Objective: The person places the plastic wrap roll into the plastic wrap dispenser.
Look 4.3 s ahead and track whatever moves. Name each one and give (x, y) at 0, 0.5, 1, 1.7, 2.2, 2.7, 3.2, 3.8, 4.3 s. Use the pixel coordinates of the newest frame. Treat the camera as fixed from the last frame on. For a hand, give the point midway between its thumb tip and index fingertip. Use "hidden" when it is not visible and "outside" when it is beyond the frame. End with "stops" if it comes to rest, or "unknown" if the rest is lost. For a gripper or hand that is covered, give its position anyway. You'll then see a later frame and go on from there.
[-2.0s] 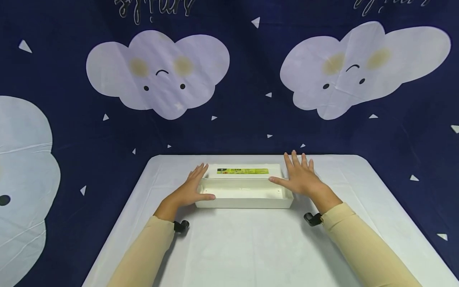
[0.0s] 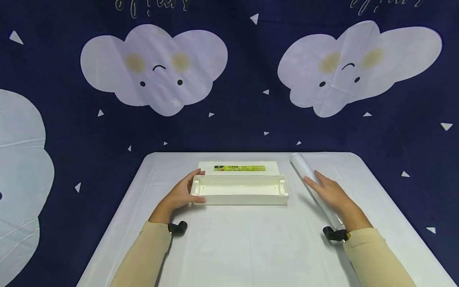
plastic wrap roll: (316, 191) (316, 191) (316, 191) (316, 191) (315, 191) (317, 188) (316, 184) (313, 181) (307, 174)
right hand: (313, 174) (314, 178) (313, 181) (313, 182) (312, 182) (314, 180) (314, 176) (310, 172) (304, 166)

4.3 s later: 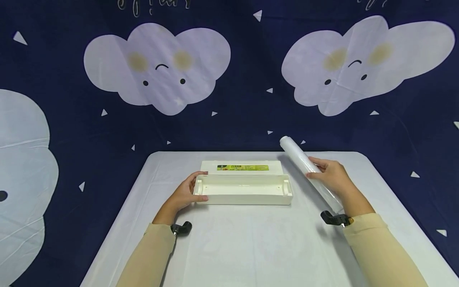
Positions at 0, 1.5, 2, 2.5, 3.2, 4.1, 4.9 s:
plastic wrap roll: (312, 175) (287, 169) (278, 168) (269, 170) (257, 172) (247, 177) (243, 181)
right hand: (308, 166) (282, 163) (273, 163) (265, 166) (255, 170) (246, 177) (242, 182)

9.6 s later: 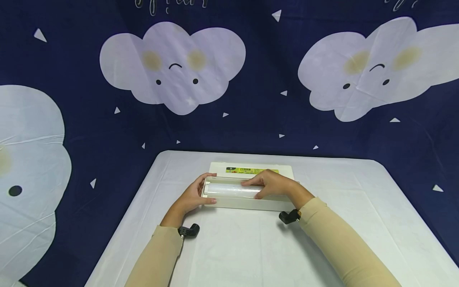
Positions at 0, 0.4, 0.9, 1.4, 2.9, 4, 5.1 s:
right hand: (249, 192) (249, 193) (250, 193) (251, 192) (273, 184) (287, 183) (293, 190)

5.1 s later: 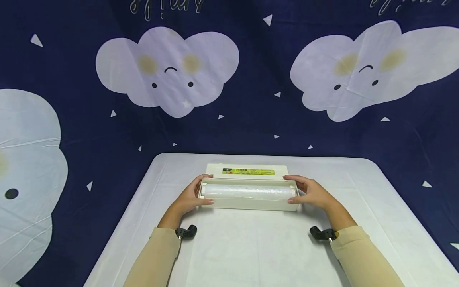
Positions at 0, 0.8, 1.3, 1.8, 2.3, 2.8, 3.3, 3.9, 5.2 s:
left hand: (213, 189) (213, 189) (213, 189) (211, 190) (207, 177) (213, 160) (216, 165) (214, 170) (215, 170)

